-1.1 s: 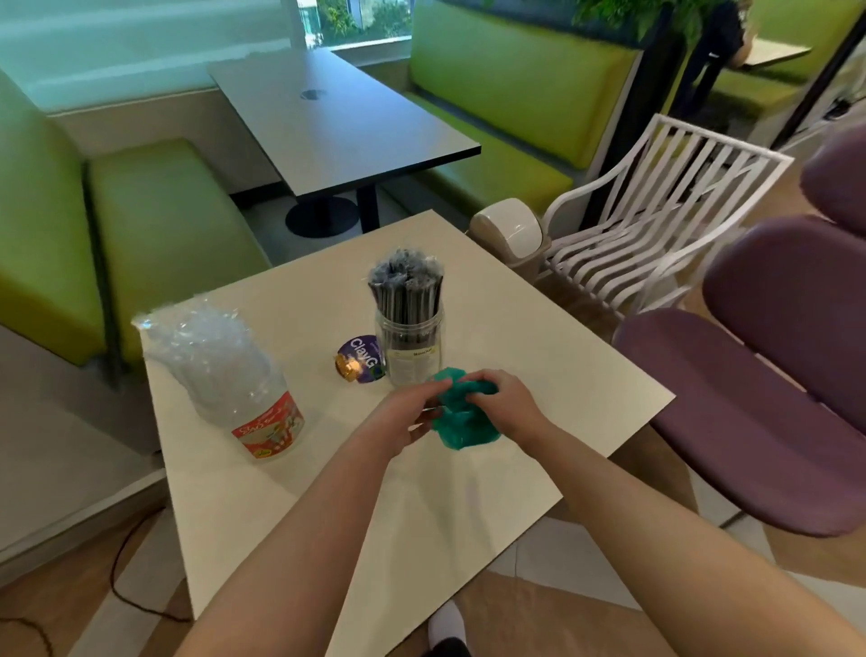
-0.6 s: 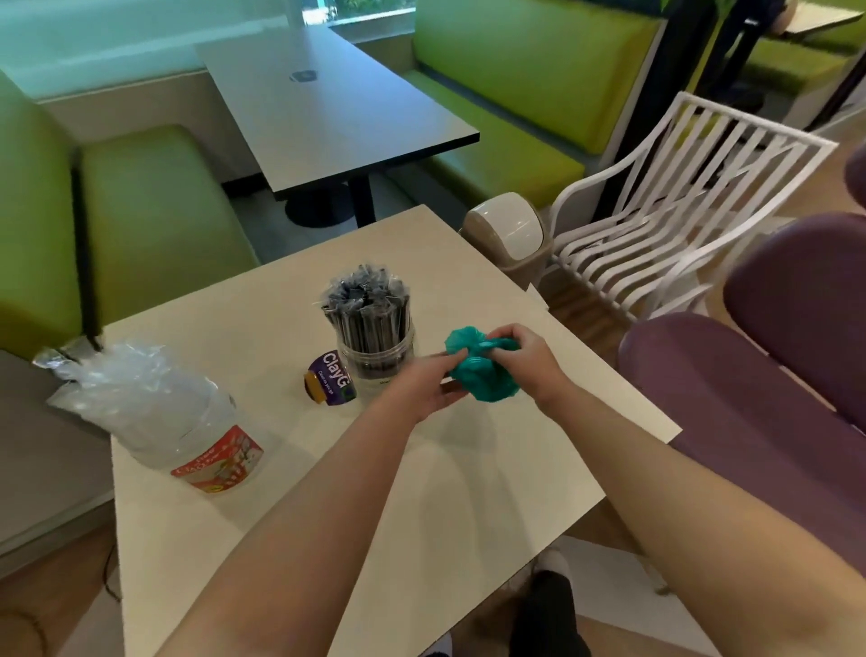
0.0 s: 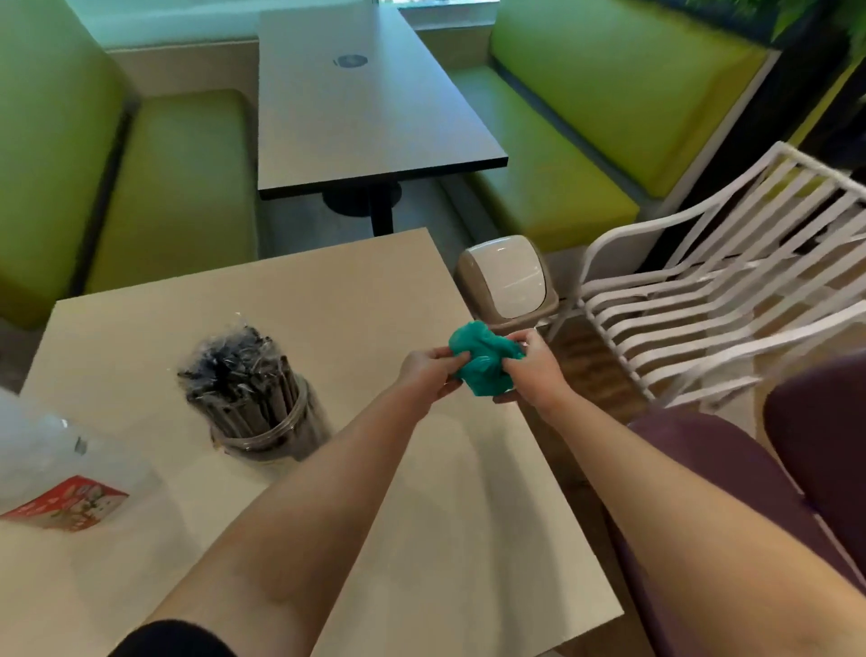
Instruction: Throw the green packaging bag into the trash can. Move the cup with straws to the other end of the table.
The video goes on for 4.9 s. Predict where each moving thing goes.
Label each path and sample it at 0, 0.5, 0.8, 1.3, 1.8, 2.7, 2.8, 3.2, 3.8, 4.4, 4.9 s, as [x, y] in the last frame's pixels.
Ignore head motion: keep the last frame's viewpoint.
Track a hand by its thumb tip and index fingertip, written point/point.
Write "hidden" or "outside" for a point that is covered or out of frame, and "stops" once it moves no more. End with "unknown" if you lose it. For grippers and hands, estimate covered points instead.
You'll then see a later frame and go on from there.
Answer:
green plastic packaging bag: [483, 359] [527, 299] [513, 286] [499, 308] hidden hidden hidden hidden hidden hidden hidden
clear jar of black straws: [257, 402] [257, 402] [257, 402] [257, 402] [257, 402] [273, 406] [273, 401] [283, 393] [300, 378] [316, 286] [323, 245]
white trash can swing lid: [509, 276] [509, 276] [503, 247] [502, 256] [512, 274] stops
left hand: [468, 355]/[459, 351] [493, 308]/[482, 292] [497, 280]/[472, 253] [491, 288]/[471, 258] [480, 302]/[476, 299] [284, 452]/[238, 449] [285, 441]/[210, 439] [319, 420]/[237, 409] [324, 400]/[258, 368] [320, 293]/[279, 265] [323, 245]/[289, 229]
right hand: [501, 357]/[503, 338] [547, 287]/[541, 279] [526, 281]/[521, 273] [506, 305]/[500, 303] [509, 319]/[504, 317] [340, 390]/[329, 389] [328, 376]/[315, 361] [312, 371]/[306, 356] [319, 370]/[332, 353] [322, 281]/[343, 270] [323, 238]/[331, 232]

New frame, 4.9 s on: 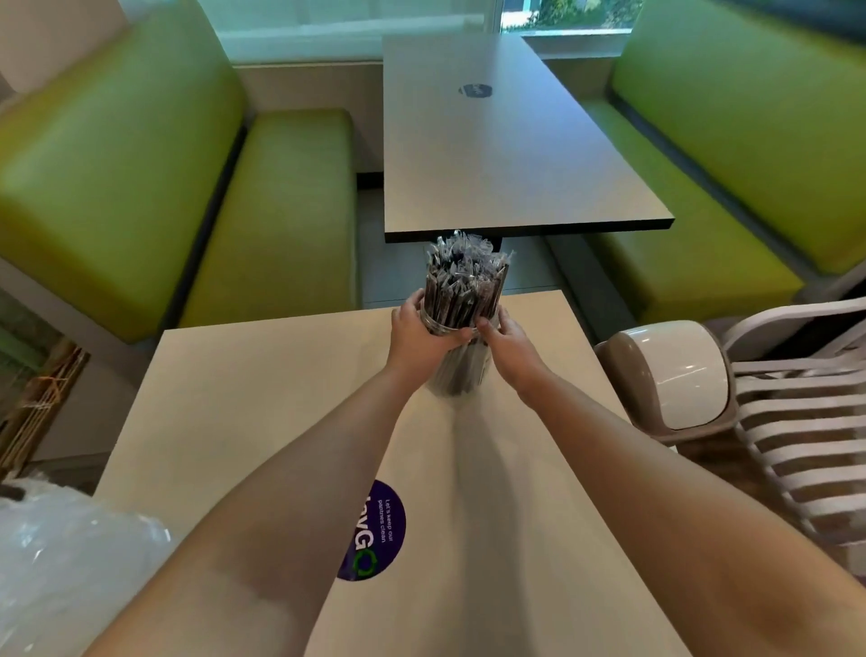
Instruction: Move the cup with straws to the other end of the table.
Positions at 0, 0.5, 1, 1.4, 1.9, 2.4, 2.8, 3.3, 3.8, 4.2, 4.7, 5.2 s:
clear jar of black straws: [460, 314] [456, 295] stops
red-labeled jar of transparent straws: [65, 562] [65, 562] [65, 562] [65, 562] [65, 562] [65, 562] [112, 582] [134, 571] [137, 563] [200, 460] [278, 362] [313, 313]
left hand: [481, 331]/[431, 296] [476, 306]/[429, 279] [459, 310]/[406, 282] [415, 353]/[389, 335] [282, 563]/[268, 521] outside outside outside/[59, 550] outside/[73, 529] [177, 519]/[135, 435] [277, 390]/[225, 354] [311, 333]/[260, 302]
right hand: [475, 317]/[480, 305] [472, 290]/[489, 282] [488, 301]/[495, 289] [458, 387]/[464, 368] [358, 585]/[372, 539] outside outside/[144, 624] [107, 628]/[168, 576] [129, 607]/[170, 563] [197, 480]/[224, 449] [297, 362]/[304, 345] [331, 313]/[346, 304]

